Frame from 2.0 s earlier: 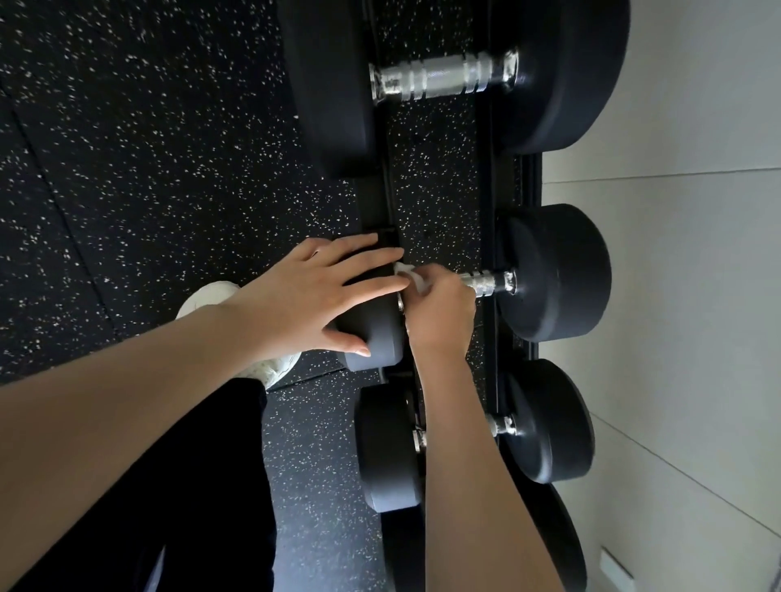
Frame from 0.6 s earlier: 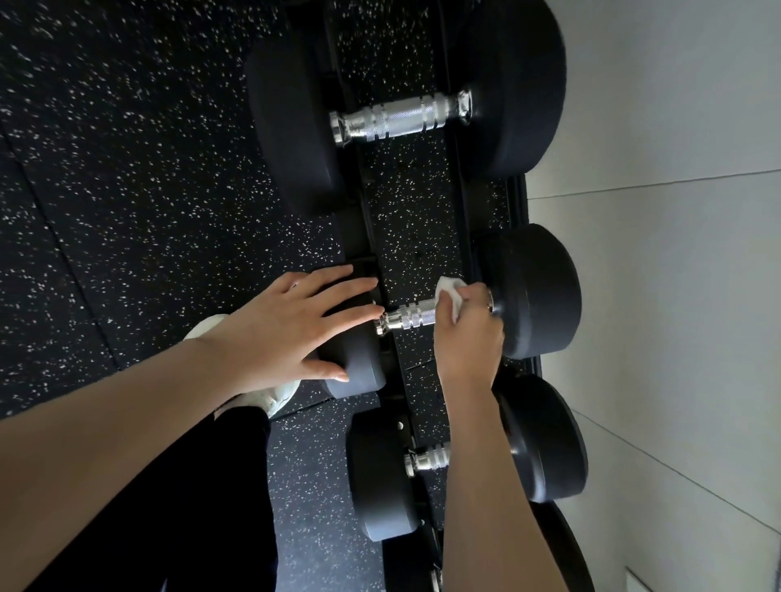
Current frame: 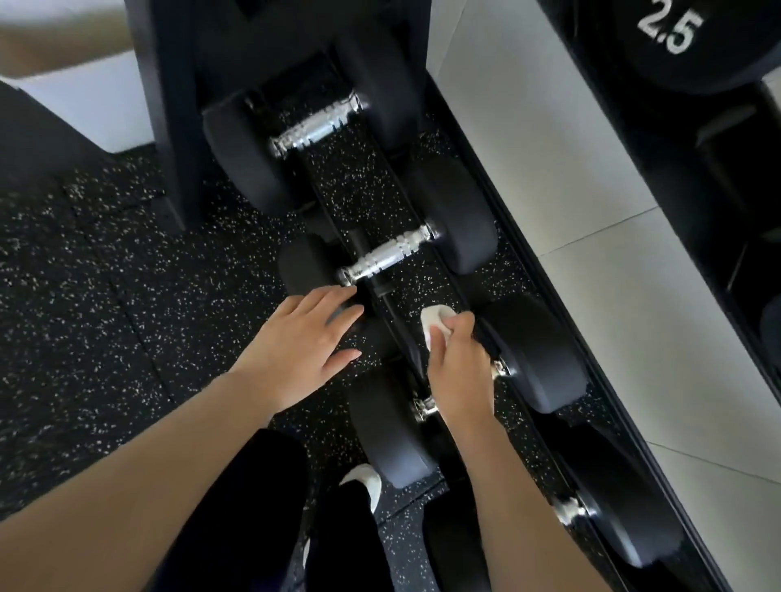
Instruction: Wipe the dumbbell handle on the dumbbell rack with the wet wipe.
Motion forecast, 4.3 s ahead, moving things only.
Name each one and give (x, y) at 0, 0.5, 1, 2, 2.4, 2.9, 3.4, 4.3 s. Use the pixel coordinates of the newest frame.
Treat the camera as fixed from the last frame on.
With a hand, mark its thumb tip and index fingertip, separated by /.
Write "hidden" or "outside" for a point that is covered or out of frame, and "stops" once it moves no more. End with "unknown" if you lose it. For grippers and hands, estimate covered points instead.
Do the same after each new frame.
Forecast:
white wet wipe: (436, 322) (409, 234) (423, 239) (361, 276) (371, 276) (418, 250) (423, 248) (376, 267)
left hand: (351, 355)/(349, 314) (324, 302)/(328, 266) (325, 303)/(331, 266) stops
right hand: (436, 326)/(445, 326) (403, 236)/(413, 245) (414, 239)/(419, 242) (355, 280)/(358, 284) (369, 279)/(374, 276) (419, 254)/(428, 249) (409, 259)/(424, 248) (366, 284)/(381, 269)

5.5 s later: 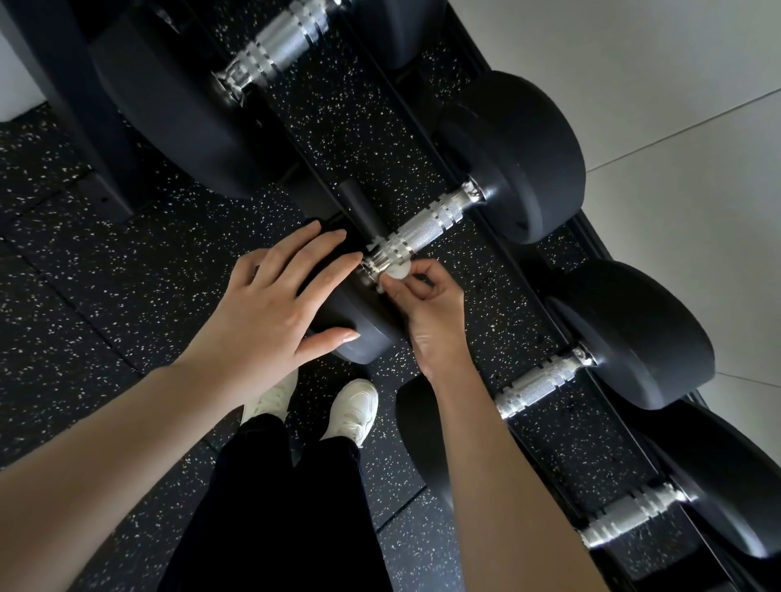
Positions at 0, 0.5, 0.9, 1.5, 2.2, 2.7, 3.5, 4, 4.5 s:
white wet wipe: (393, 262) (386, 268) (369, 256) (366, 247) (389, 233) (442, 193) (443, 212) (322, 50) outside
left hand: (352, 323)/(348, 252) (348, 326)/(349, 258) (338, 324)/(321, 232) (333, 324)/(319, 227) (335, 324)/(320, 233) (334, 323)/(318, 229) (311, 286)/(292, 218) (207, 141)/(196, 62) (173, 98)/(175, 31)
right hand: (380, 282)/(392, 273) (382, 280)/(393, 271) (364, 260)/(371, 247) (355, 243)/(363, 238) (377, 220)/(390, 226) (437, 178)/(449, 169) (445, 216)/(454, 216) (324, 61)/(334, 61) (334, 5)/outside

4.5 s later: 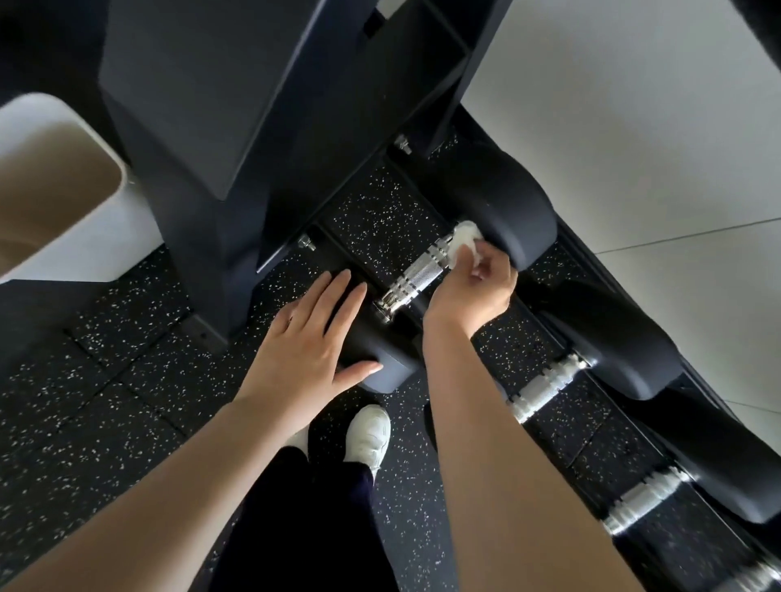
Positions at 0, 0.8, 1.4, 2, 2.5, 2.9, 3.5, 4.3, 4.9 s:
white wet wipe: (465, 242) (394, 306) (418, 293) (464, 248) (460, 255) (458, 251) (408, 298) (389, 299) (379, 286)
right hand: (467, 250)/(473, 244) (393, 311)/(396, 306) (422, 299)/(425, 294) (454, 264)/(468, 255) (451, 266)/(464, 264) (451, 260)/(467, 264) (403, 312)/(418, 312) (385, 306)/(387, 294) (367, 286)/(377, 283)

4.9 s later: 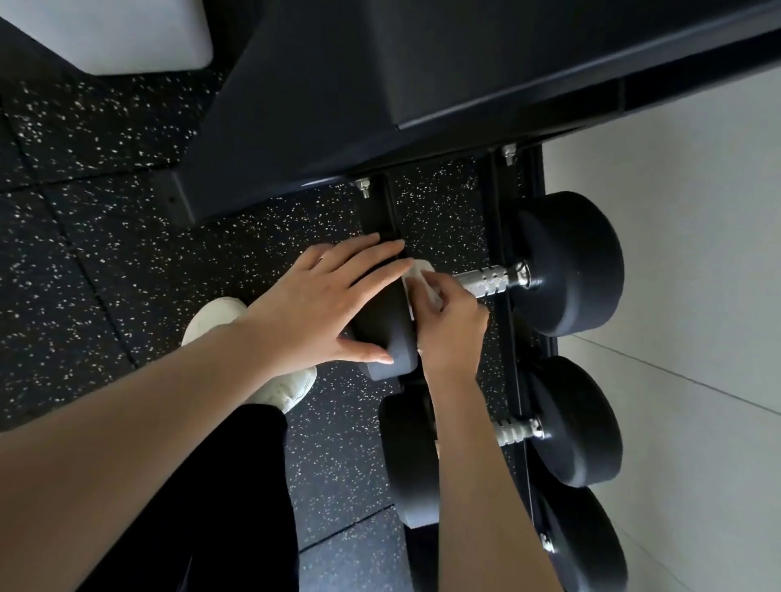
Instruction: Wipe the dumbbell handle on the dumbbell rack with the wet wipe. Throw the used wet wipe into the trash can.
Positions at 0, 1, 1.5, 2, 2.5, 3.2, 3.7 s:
white wet wipe: (422, 278) (500, 257) (506, 270) (437, 298) (552, 378) hidden hidden
left hand: (391, 353)/(404, 256) (393, 349)/(404, 257) (391, 351)/(404, 259) (396, 352)/(391, 256) (432, 399)/(415, 283) unknown
right hand: (414, 273)/(419, 272) (503, 250)/(509, 248) (505, 273)/(512, 281) (438, 300)/(444, 301) (553, 389)/(555, 387) unknown

